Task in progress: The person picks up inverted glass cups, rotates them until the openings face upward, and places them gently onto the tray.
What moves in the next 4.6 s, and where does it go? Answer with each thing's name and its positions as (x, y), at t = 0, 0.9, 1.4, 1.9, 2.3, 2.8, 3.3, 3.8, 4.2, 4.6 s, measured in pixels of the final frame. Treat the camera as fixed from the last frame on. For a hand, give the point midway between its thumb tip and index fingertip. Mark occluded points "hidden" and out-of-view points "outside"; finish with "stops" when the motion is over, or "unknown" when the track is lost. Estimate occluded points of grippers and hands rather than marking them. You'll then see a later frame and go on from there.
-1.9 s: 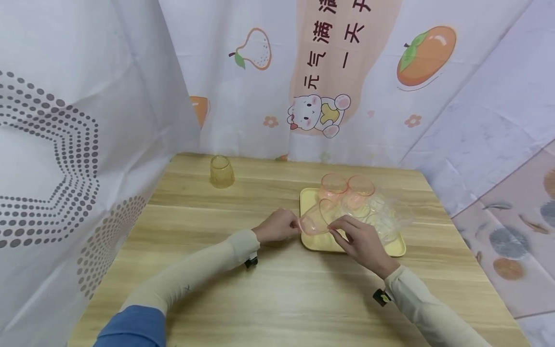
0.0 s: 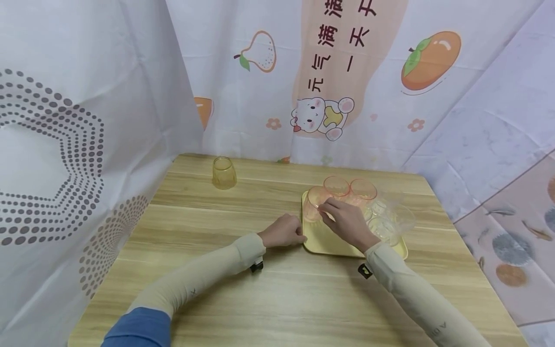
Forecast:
left hand: (300, 244) (300, 244) (299, 244) (299, 242) (299, 242) (298, 241) (274, 210) (238, 166) (221, 164) (221, 167)
right hand: (319, 214) (318, 213) (320, 223) (313, 242) (308, 252) stops

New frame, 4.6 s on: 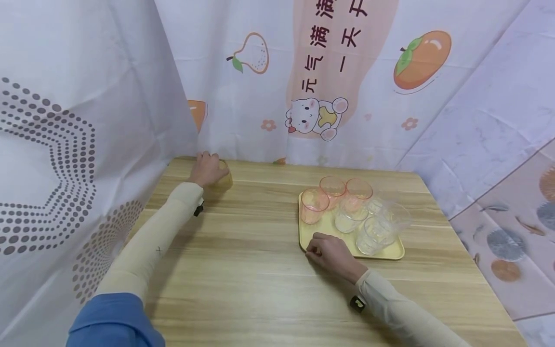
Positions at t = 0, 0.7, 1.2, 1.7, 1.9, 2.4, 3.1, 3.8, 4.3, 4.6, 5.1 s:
yellow translucent glass cup: (222, 175) (222, 175) (225, 180) (232, 185) (235, 187) (244, 197) (257, 215) (270, 220) (280, 225) (281, 226) (284, 228)
left hand: (216, 170) (218, 172) (222, 173) (230, 175) (235, 176) (245, 187) (258, 203) (268, 211) (271, 217) (268, 221) (268, 225)
right hand: (306, 257) (307, 257) (307, 258) (307, 258) (307, 258) (307, 258) (307, 257) (301, 249) (297, 241) (296, 239) (297, 237)

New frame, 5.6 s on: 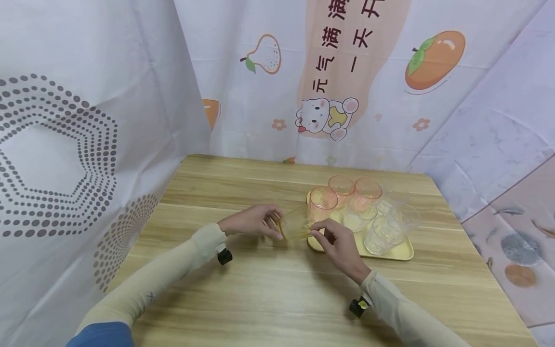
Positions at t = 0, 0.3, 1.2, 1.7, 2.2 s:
yellow translucent glass cup: (297, 226) (304, 221) (324, 221) (334, 225) hidden
left hand: (281, 229) (284, 235) (301, 239) (305, 243) unknown
right hand: (311, 234) (319, 232) (334, 235) (341, 239) unknown

